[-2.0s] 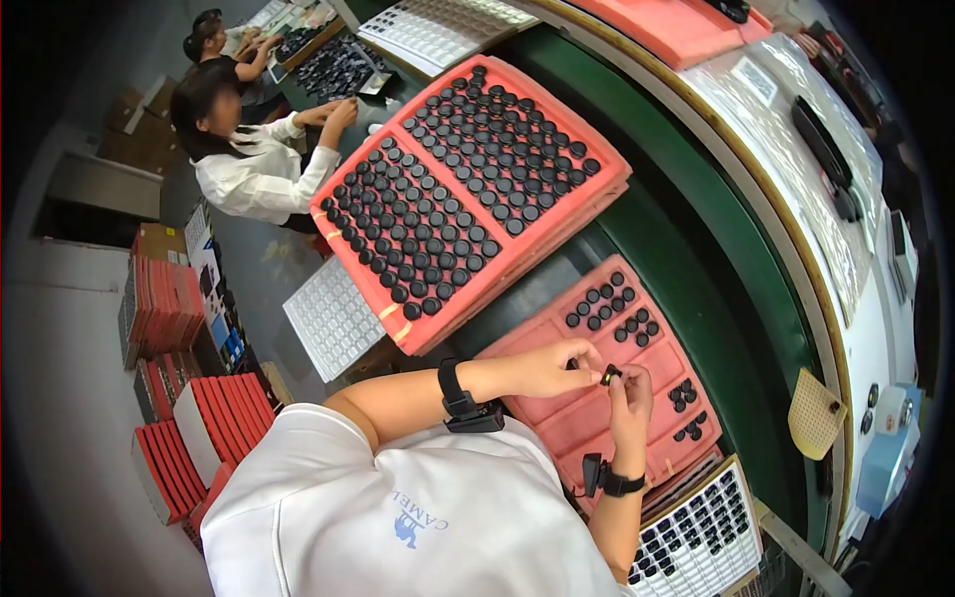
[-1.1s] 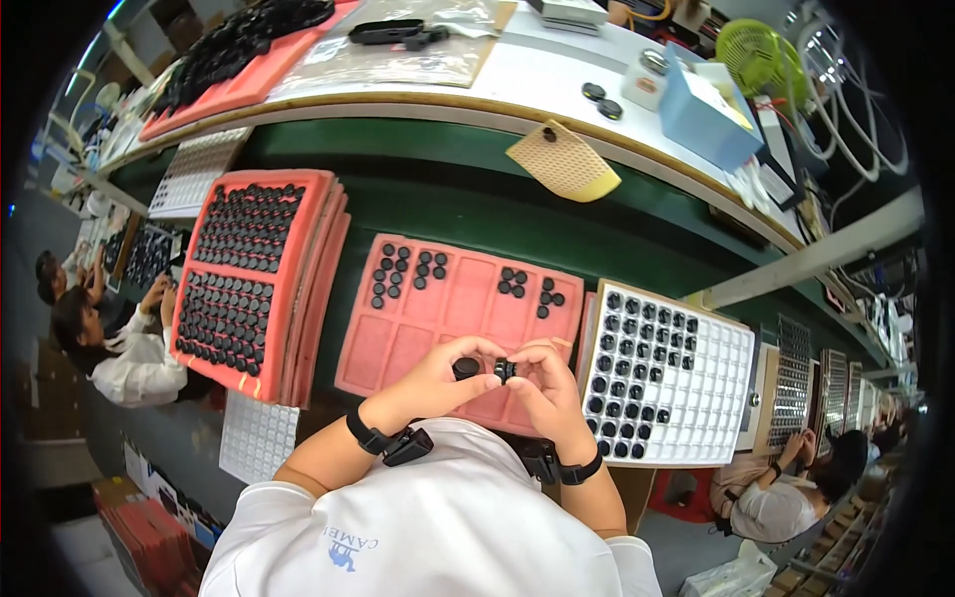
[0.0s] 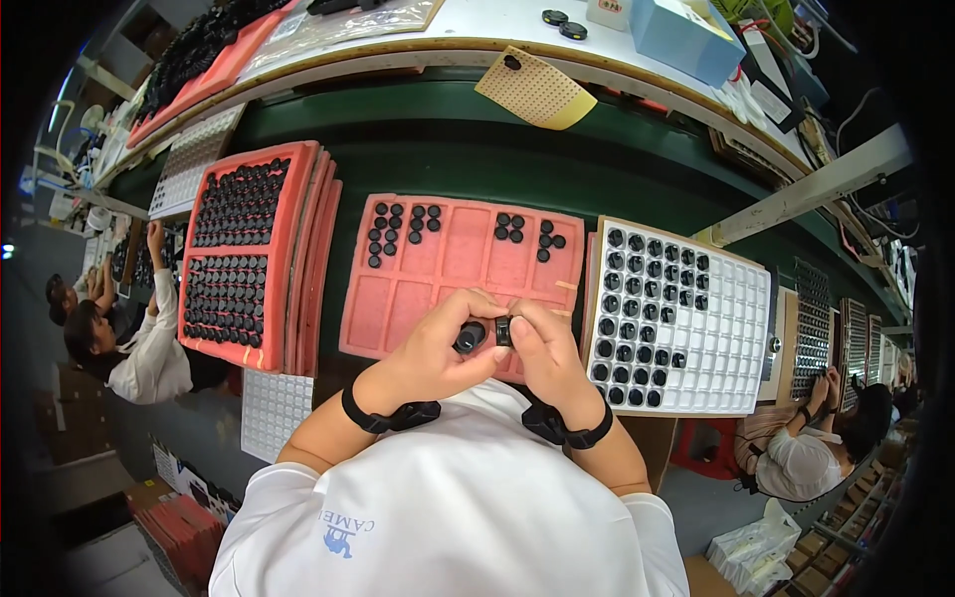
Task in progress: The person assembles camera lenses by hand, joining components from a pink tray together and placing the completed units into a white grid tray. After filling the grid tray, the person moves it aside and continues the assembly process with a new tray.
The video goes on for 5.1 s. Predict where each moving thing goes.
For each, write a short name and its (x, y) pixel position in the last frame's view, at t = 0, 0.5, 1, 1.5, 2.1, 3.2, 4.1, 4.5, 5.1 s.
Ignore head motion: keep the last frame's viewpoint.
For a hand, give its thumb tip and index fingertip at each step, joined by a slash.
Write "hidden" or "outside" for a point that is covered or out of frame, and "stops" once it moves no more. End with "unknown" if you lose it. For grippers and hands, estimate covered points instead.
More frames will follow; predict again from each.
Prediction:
stack of black lens housings: (469, 337) (466, 336) (467, 347) (455, 346) (461, 327) (456, 389) (457, 341) (360, 333) (305, 292)
round black lens component: (504, 331) (504, 333) (520, 346) (495, 341) (504, 321) (683, 314) stops
round black lens component: (415, 237) (415, 237) (415, 237) (415, 237) (415, 237) (415, 237) (415, 237) (415, 237) (391, 247)
left hand: (494, 351)/(497, 315) (494, 355)/(496, 316) (496, 366)/(499, 329) (486, 362)/(488, 326) (493, 341)/(502, 312) (473, 364)/(481, 375) (468, 316)/(487, 308) (364, 301)/(383, 303) (317, 275)/(329, 273)
right hand: (507, 323)/(516, 336) (518, 320)/(513, 339) (522, 337)/(519, 349) (511, 358)/(509, 344) (510, 337)/(519, 317) (683, 322)/(692, 321) (475, 337)/(471, 329) (437, 286)/(443, 280) (392, 253)/(396, 243)

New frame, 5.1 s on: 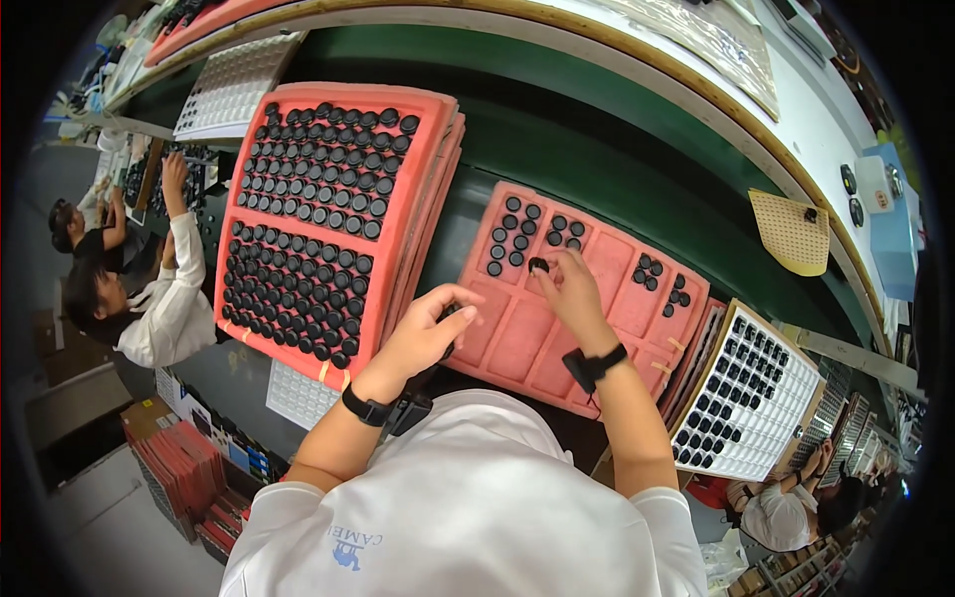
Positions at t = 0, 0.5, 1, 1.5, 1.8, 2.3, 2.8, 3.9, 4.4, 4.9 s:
stack of black lens housings: (448, 325) (635, 387) (724, 523) (737, 519) (734, 507) (732, 500) (697, 474) (686, 475) (695, 476) (699, 476)
round black lens component: (539, 266) hidden hidden hidden hidden hidden (734, 473) (703, 471) (720, 472) (716, 474)
left hand: (472, 309)/(483, 303) (643, 378)/(659, 370) (742, 536)/(725, 507) (757, 518)/(741, 501) (755, 502)/(742, 486) (738, 505)/(745, 480) (703, 487)/(714, 461) (694, 490)/(706, 464) (701, 493)/(714, 465) (706, 492)/(720, 463)
right hand: (541, 274)/(547, 263) (645, 431)/(681, 397) (695, 550)/(711, 564) (695, 550)/(723, 534) (704, 545)/(727, 524) (726, 510)/(734, 494) (755, 481)/(716, 480) (725, 477)/(699, 477) (729, 472)/(711, 477) (717, 493)/(716, 472)

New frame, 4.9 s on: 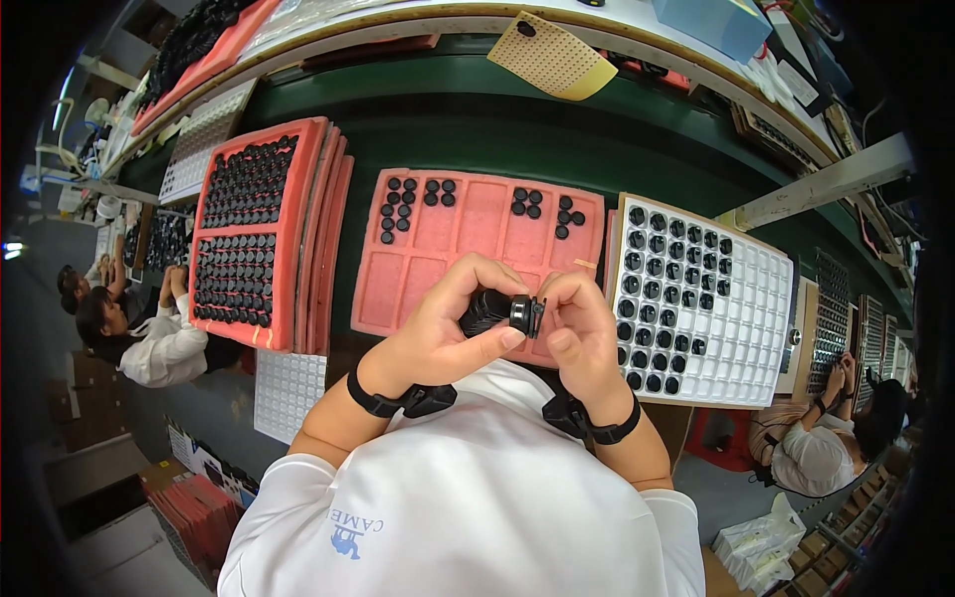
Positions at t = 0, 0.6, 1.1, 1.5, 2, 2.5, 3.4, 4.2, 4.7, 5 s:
stack of black lens housings: (486, 310) (500, 289) (485, 299) (473, 304) (491, 311) (441, 288) (357, 269) (440, 293) (469, 324) (469, 364)
round black lens component: (534, 316) (552, 302) (690, 321) (682, 317) stops
round black lens component: (561, 231) (561, 231) (561, 231) (561, 231) (561, 231) (561, 231) (568, 245) (473, 284) (541, 319) (544, 362)
left hand: (519, 337)/(517, 293) (517, 294)/(526, 274) (492, 271)/(503, 271) (482, 277)/(493, 277) (498, 282)/(515, 287) (435, 279)/(447, 278) (357, 245)/(367, 251) (470, 302)/(470, 274) (500, 337)/(506, 309) (504, 378)/(501, 336)
right hand: (539, 337)/(545, 321) (561, 321)/(572, 297) (688, 327)/(698, 324) (682, 322)/(693, 319) (536, 334)/(539, 325) (452, 299)/(456, 288) (564, 245)/(575, 244) (482, 299)/(483, 274) (555, 304)/(535, 301) (554, 342)/(538, 335)

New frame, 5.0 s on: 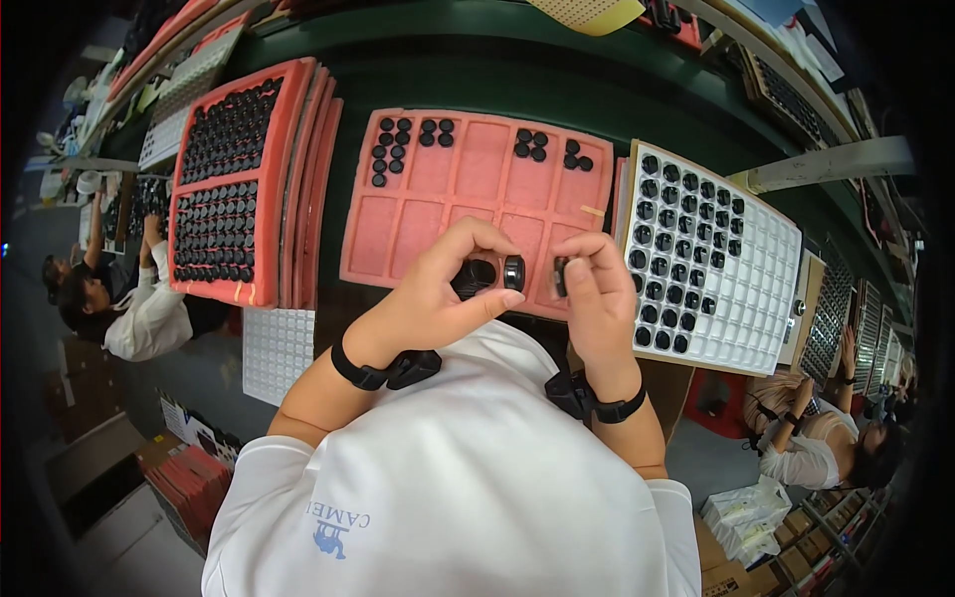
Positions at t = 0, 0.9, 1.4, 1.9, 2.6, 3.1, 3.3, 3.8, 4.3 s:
stack of black lens housings: (475, 278) (493, 271) (487, 267) (480, 254) (478, 215) (486, 224) (477, 227) stops
round black lens component: (561, 276) (538, 271) (535, 266) (532, 250) (571, 229) (726, 267) (726, 261) stops
left hand: (514, 295)/(512, 247) (523, 302)/(523, 255) (523, 298)/(518, 249) (519, 289)/(512, 235) (506, 224)/(518, 210) (492, 196)/(507, 206) (483, 200)/(499, 209) (475, 180)/(508, 199) (467, 188)/(503, 183)
right hand: (571, 256)/(553, 249) (560, 258)/(546, 240) (554, 254)/(547, 232) (546, 268)/(555, 230) (579, 258)/(588, 238) (722, 273)/(731, 272) (723, 265)/(731, 264) (711, 261)/(720, 254) (489, 245)/(491, 216)

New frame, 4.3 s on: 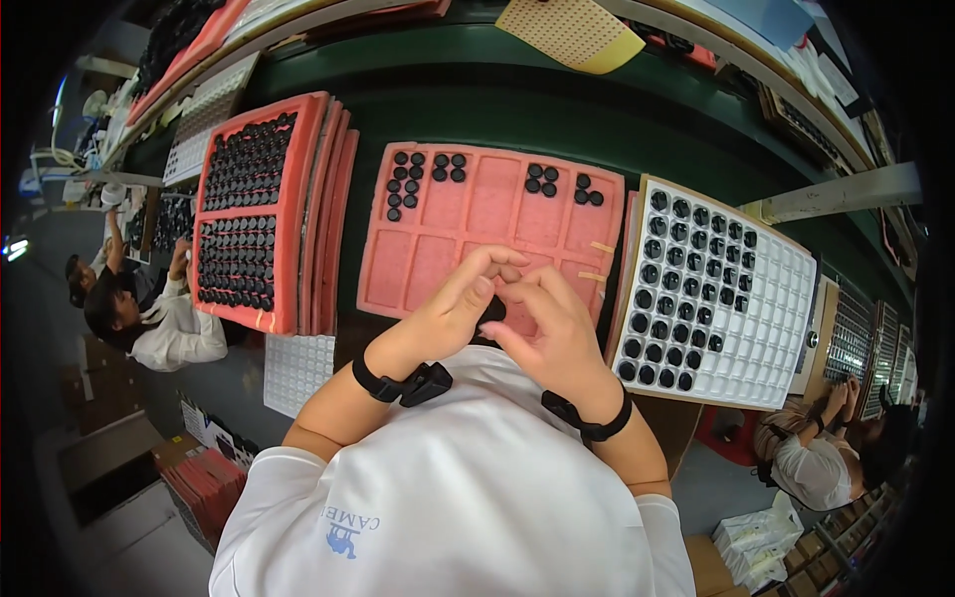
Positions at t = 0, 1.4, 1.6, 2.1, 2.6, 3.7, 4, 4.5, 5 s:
stack of black lens housings: (491, 310) (521, 402) (527, 397) (547, 392) (549, 362) (499, 286) (461, 251) (402, 209) (430, 217)
round black lens component: (580, 197) (580, 197) (580, 197) (580, 197) (580, 197) (580, 197) (580, 197) (592, 204) (506, 223)
left hand: (484, 281)/(521, 260) (497, 391)/(537, 410) (506, 393)/(558, 394) (529, 380)/(571, 384) (544, 335)/(564, 363) (503, 283)/(504, 284) (464, 241)/(470, 250) (410, 198)/(411, 208) (455, 236)/(464, 209)
right hand: (507, 323)/(509, 297) (534, 449)/(525, 456) (534, 443)/(514, 438) (550, 442)/(537, 423) (549, 442)/(536, 398) (518, 294)/(520, 273) (567, 234)/(570, 227) (590, 205)/(601, 204) (519, 229)/(524, 221)

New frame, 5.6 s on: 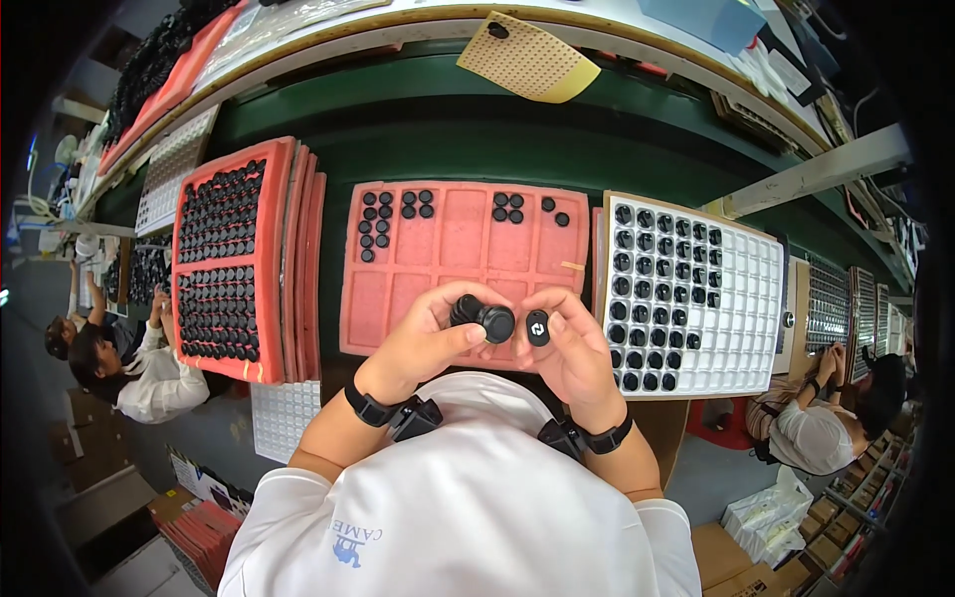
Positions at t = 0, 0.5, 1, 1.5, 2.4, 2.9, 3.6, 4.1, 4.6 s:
stack of black lens housings: (475, 313) (490, 357) (491, 366) (492, 365) (482, 360) (508, 339) (487, 307) (495, 317) (505, 328)
round black lens component: (537, 327) (539, 364) (562, 374) (544, 380) (528, 372) (547, 347) (697, 315) (694, 314) (693, 306)
left hand: (486, 341)/(499, 305) (519, 383)/(517, 338) (516, 399)/(519, 350) (522, 397)/(521, 350) (512, 391)/(507, 345) (533, 364)/(534, 324) (488, 315)/(491, 294) (498, 323)/(503, 306) (511, 334)/(516, 313)
right hand: (559, 316)/(526, 305) (557, 349)/(542, 340) (550, 357)/(544, 370) (550, 370)/(545, 373) (529, 385)/(534, 355) (548, 362)/(558, 333) (696, 321)/(704, 316) (685, 317)/(693, 310) (530, 339)/(526, 323)

